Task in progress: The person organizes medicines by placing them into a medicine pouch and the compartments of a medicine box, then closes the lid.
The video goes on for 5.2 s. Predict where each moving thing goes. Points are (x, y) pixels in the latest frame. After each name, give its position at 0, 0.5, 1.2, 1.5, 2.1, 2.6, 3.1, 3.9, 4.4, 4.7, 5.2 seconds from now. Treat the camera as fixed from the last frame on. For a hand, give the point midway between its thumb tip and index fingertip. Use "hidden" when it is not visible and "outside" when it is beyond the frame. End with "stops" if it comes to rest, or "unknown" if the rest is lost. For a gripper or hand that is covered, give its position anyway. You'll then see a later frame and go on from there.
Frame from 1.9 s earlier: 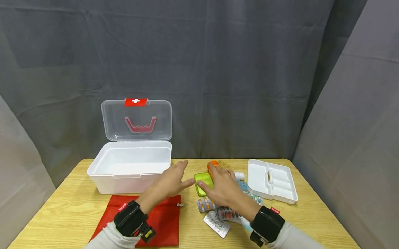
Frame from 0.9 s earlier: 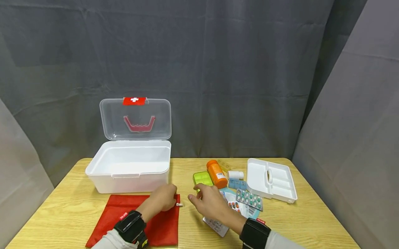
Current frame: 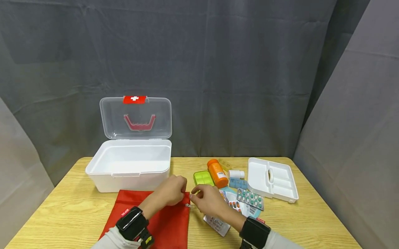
red zippered pouch: (156, 221) (162, 218) (172, 216) (175, 215) (175, 218) (174, 218) (174, 219) (175, 217) (175, 218) (176, 217) (182, 211)
left hand: (188, 191) (194, 187) (198, 183) (199, 180) (208, 190) (210, 193) (208, 193) (202, 191) (202, 195) (200, 196) (194, 192)
right hand: (196, 193) (199, 191) (206, 186) (206, 184) (207, 184) (206, 185) (206, 186) (206, 186) (209, 188) (212, 188) (220, 184)

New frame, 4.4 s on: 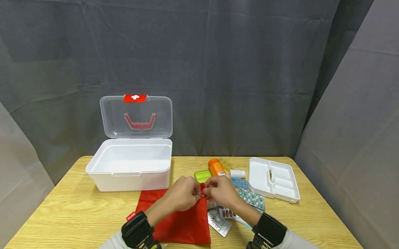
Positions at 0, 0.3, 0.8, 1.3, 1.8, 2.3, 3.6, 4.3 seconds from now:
red zippered pouch: (175, 218) (177, 217) (183, 212) (191, 203) (206, 198) (206, 197) (206, 197) hidden
left hand: (203, 195) (201, 196) (195, 192) (186, 187) (170, 184) (167, 184) (204, 171) unknown
right hand: (210, 188) (213, 188) (220, 184) (231, 179) (245, 176) (246, 174) (242, 170) unknown

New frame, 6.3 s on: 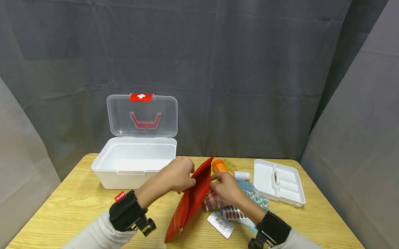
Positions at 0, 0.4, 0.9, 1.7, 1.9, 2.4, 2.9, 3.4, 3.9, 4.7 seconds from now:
red zippered pouch: (191, 199) (191, 199) (190, 198) (187, 200) (187, 200) (185, 199) stops
left hand: (196, 179) (196, 174) (193, 173) (191, 186) (189, 188) (189, 190) (183, 182) (185, 186) (182, 183) (178, 192)

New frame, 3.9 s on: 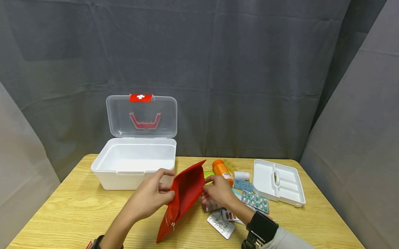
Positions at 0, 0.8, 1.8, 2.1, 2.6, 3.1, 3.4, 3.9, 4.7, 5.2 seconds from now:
blister pack of orange-and-white capsules: (213, 205) (213, 205) (213, 205) (213, 205) (215, 202) (216, 202) (215, 202) (216, 199) (216, 182) (214, 166)
left hand: (182, 184) (177, 192) (179, 190) (179, 190) (177, 190) (176, 188) (177, 187) (179, 185) (176, 189) (176, 188)
right hand: (207, 184) (207, 184) (228, 188) (232, 191) (231, 194) (230, 194) (230, 195) (233, 191) (229, 170) (228, 156)

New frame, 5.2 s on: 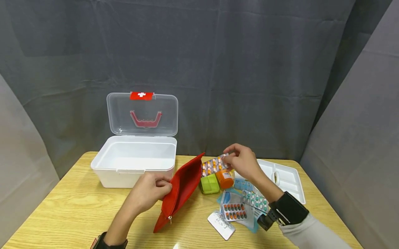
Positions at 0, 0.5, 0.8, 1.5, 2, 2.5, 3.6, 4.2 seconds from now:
blister pack of orange-and-white capsules: (215, 165) (207, 169) (203, 173) (198, 176) (197, 176) (192, 177) stops
right hand: (228, 155) (219, 158) (215, 163) (208, 167) (207, 167) (210, 166) (234, 202) (236, 207)

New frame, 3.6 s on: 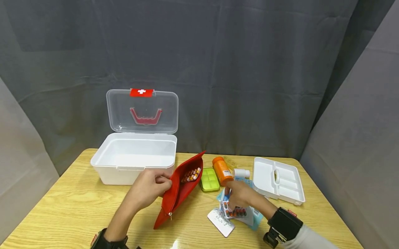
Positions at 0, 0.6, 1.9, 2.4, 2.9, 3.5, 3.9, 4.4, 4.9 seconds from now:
blister pack of red-and-dark capsules: (234, 210) (233, 210) (228, 194) (221, 182) (214, 174) (205, 170) (200, 177) (198, 177) (189, 186)
right hand: (234, 200) (236, 204) (232, 186) (227, 176) (222, 167) (213, 162) (208, 166) (207, 167) (201, 177)

